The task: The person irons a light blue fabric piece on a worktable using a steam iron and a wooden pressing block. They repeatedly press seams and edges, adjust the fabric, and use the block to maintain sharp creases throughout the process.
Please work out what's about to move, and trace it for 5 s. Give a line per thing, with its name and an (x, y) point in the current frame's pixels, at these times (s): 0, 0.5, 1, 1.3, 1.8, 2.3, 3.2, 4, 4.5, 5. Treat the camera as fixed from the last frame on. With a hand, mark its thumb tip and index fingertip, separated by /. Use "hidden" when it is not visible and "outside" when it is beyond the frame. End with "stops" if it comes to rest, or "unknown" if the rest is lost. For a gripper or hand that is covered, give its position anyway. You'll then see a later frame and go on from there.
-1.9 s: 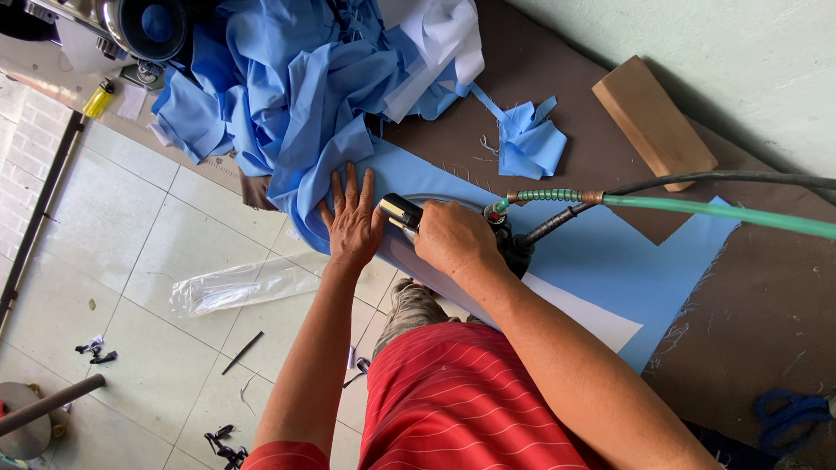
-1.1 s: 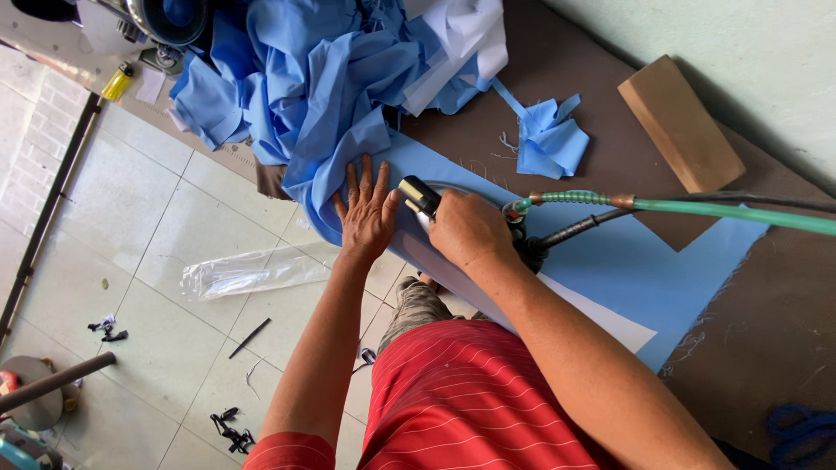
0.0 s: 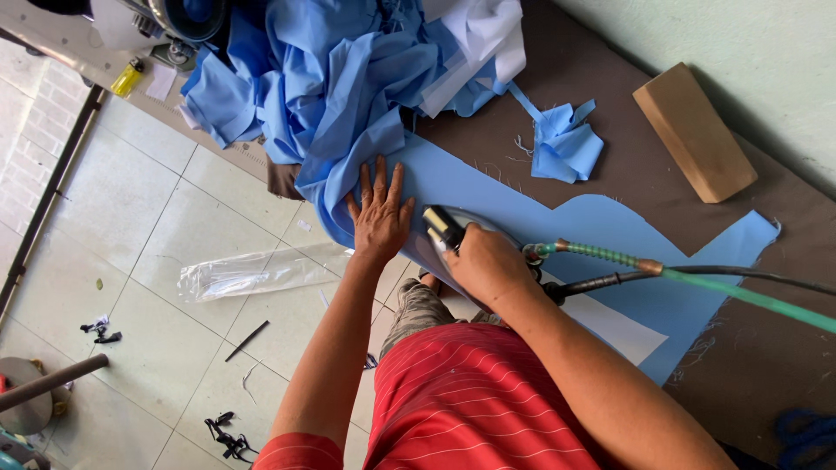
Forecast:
steam iron with green hose: (486, 257) (490, 264) (490, 232) (494, 240) (506, 251) (559, 283) (669, 357) (617, 322) (569, 295) (518, 265)
left hand: (412, 201)/(400, 165) (412, 193)/(399, 164) (411, 193)/(400, 163) (409, 191)/(399, 163) (415, 195)/(400, 165) (456, 208)/(439, 172) (459, 211)/(439, 173) (459, 209)/(439, 172) (436, 208)/(424, 171) (426, 202)/(414, 169)
right hand: (446, 253)/(468, 248) (459, 265)/(475, 260) (453, 225)/(467, 216) (451, 230)/(474, 221) (467, 242)/(488, 235) (524, 272)/(540, 266) (635, 352)/(657, 361) (562, 320)/(594, 324) (510, 286)/(542, 293) (464, 253)/(498, 259)

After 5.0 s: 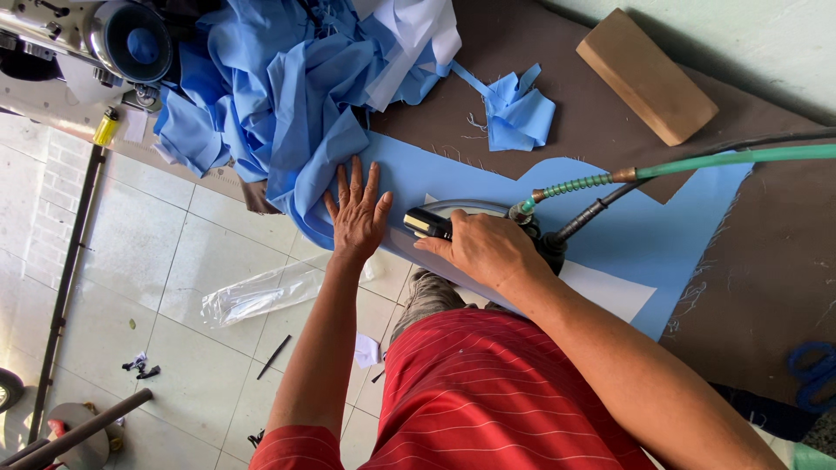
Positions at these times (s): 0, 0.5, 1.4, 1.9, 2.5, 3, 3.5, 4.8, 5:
steam iron with green hose: (479, 239) (451, 221) (448, 203) (441, 231) (559, 273) (665, 311) (667, 308) (497, 230) (473, 209)
wooden pressing block: (647, 77) (647, 77) (647, 77) (647, 77) (647, 77) (647, 77) (657, 114) (347, 195) (346, 190)
left hand: (390, 194)/(375, 164) (380, 191)/(370, 164) (388, 195)/(380, 162) (377, 191)/(371, 156) (413, 202)/(407, 168) (622, 119)/(702, 73) (679, 150)/(716, 89) (381, 185)/(362, 152) (380, 175)/(364, 147)
right hand: (422, 236)/(462, 237) (392, 215)/(436, 214) (392, 165)/(433, 184) (394, 203)/(426, 229) (518, 239)/(542, 267) (613, 292)/(647, 305) (607, 285)/(647, 297) (434, 231)/(475, 232) (404, 209)/(450, 200)

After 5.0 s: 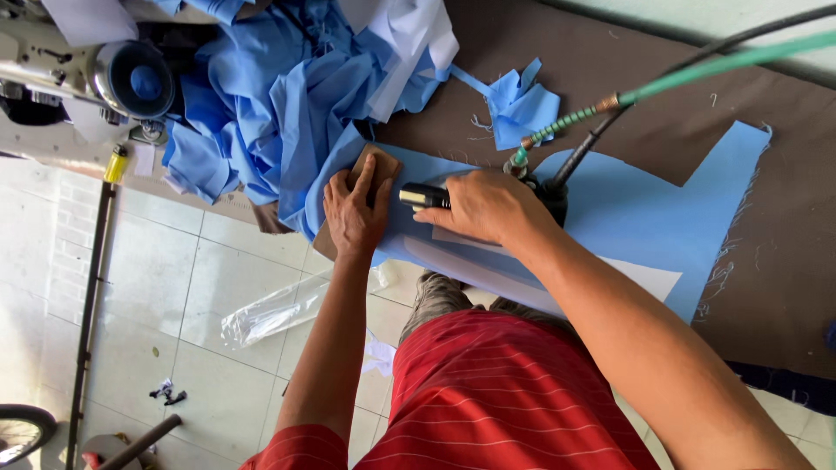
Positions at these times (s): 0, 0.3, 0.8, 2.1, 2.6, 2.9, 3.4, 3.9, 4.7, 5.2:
steam iron with green hose: (486, 209) (478, 223) (465, 226) (532, 237) (586, 250) (626, 278) (724, 305) (681, 306) (522, 248) (502, 241)
wooden pressing block: (355, 201) (354, 202) (354, 201) (354, 199) (378, 200) (468, 250) (572, 267) (433, 223) (391, 172) (390, 168)
left hand: (388, 183)/(369, 157) (387, 183)/(368, 157) (387, 177)/(366, 151) (386, 177)/(366, 149) (410, 200)/(398, 161) (502, 278)/(522, 253) (601, 298)/(636, 276) (468, 227)/(473, 192) (431, 169)/(424, 132) (429, 171)/(423, 130)
right hand: (417, 216)/(462, 202) (410, 223)/(453, 221) (409, 220)/(446, 221) (476, 212)/(507, 235) (542, 210)/(573, 236) (594, 243)/(623, 267) (722, 265)/(731, 296) (616, 316)/(653, 311) (455, 246)/(496, 249) (449, 239)/(486, 242)

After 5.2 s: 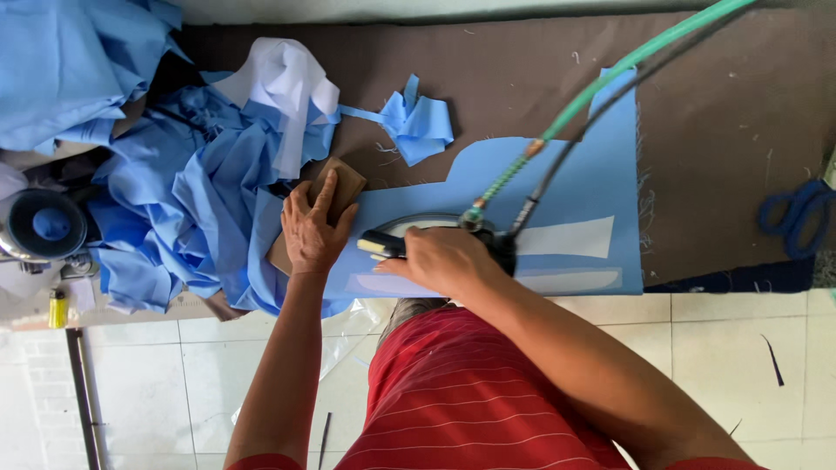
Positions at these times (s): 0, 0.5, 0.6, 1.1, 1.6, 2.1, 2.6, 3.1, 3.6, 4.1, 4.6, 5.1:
steam iron with green hose: (434, 248) (592, 246) (604, 241) (649, 239) (609, 248) (539, 242) (622, 238) (638, 187) (649, 281) (661, 240) (750, 328) (660, 287)
wooden pressing block: (316, 217) (340, 224) (395, 241) (502, 240) (402, 257) (358, 259) (460, 250) (524, 245) (462, 250) (523, 247) (596, 230) (513, 194)
left hand: (353, 206)/(331, 172) (372, 225)/(365, 184) (430, 249)/(434, 216) (546, 259)/(557, 214) (443, 266)/(441, 220) (395, 279)/(393, 228) (495, 280)/(506, 231) (553, 277)/(573, 234) (494, 281)/(507, 234) (553, 280)/(573, 237) (636, 253)/(642, 204) (546, 207)/(544, 154)
right hand: (383, 265)/(422, 254) (566, 224)/(600, 232) (579, 212)/(608, 221) (627, 206)/(655, 220) (563, 276)/(599, 264) (487, 245)/(520, 245) (594, 209)/(623, 233) (621, 138)/(641, 163) (625, 258)/(652, 265) (648, 199)/(666, 216) (748, 282)/(752, 324) (632, 274)/(661, 275)

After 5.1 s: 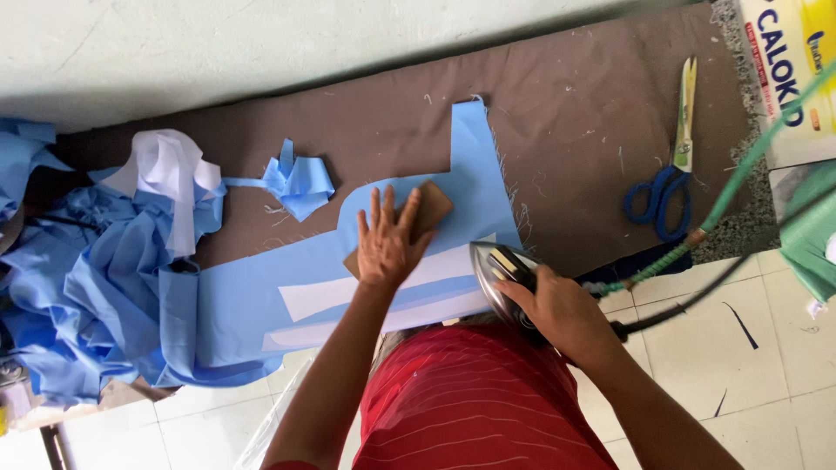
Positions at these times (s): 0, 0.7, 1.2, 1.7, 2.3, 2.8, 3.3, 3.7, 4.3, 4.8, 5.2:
steam iron with green hose: (533, 295) (494, 198) (449, 254) (343, 291) (307, 309) (282, 300) (293, 294) (302, 302) (378, 283) (436, 275) (478, 264)
wooden pressing block: (398, 230) (349, 241) (275, 308) (221, 311) (213, 308) (211, 307) (211, 309) (209, 309) (238, 311) (297, 308) (358, 288)
left hand: (433, 235)/(418, 189) (382, 246)/(364, 206) (305, 301)/(272, 276) (246, 287)/(202, 275) (216, 291)/(196, 275) (211, 289)/(192, 276) (211, 288)/(189, 275) (216, 287)/(189, 276) (270, 300)/(234, 274) (338, 321)/(333, 277) (396, 308)/(396, 261)
right hand: (501, 288)/(539, 282) (448, 177)/(500, 186) (406, 293)/(443, 266) (290, 330)/(335, 303) (254, 345)/(298, 321) (221, 324)/(273, 298) (231, 313)/(282, 293) (239, 309)/(290, 295) (330, 287)/(371, 285) (393, 268)/(431, 273) (443, 254)/(482, 255)

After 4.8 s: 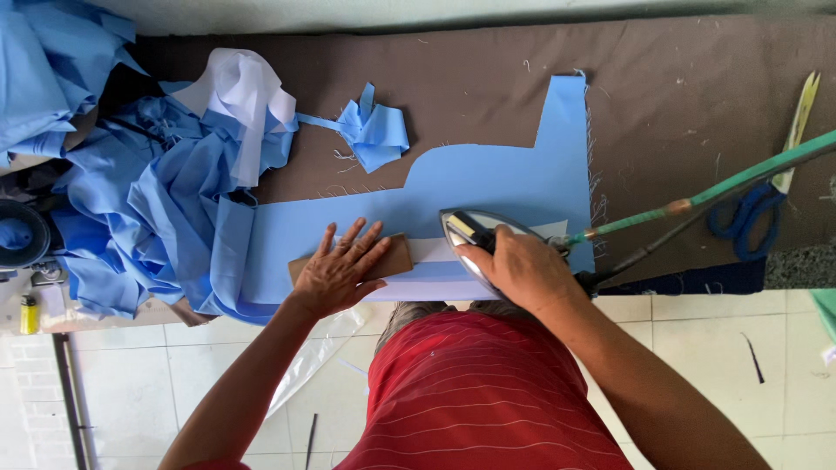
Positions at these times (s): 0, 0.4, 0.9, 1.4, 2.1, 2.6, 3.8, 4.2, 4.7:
steam iron with green hose: (507, 255) (551, 251) (576, 247) (577, 254) (475, 257) (358, 276) (589, 233) (597, 253) (573, 223)
wooden pressing block: (350, 264) (415, 254) (464, 253) (420, 260) (298, 243) (257, 261) (477, 248) (421, 250) (444, 255)
left hand: (388, 284)/(391, 239) (449, 281)/(459, 233) (497, 273)/(500, 223) (450, 287)/(463, 240) (332, 235)/(293, 201) (288, 243)/(241, 222) (508, 274)/(517, 226) (452, 271)/(454, 222) (477, 282)/(486, 235)
right hand: (465, 240)/(498, 252) (520, 234)/(553, 243) (548, 222)/(584, 226) (550, 232)/(583, 237) (415, 281)/(461, 266) (289, 305)/(343, 282) (568, 198)/(599, 210) (547, 273)/(576, 261) (523, 219)/(561, 217)

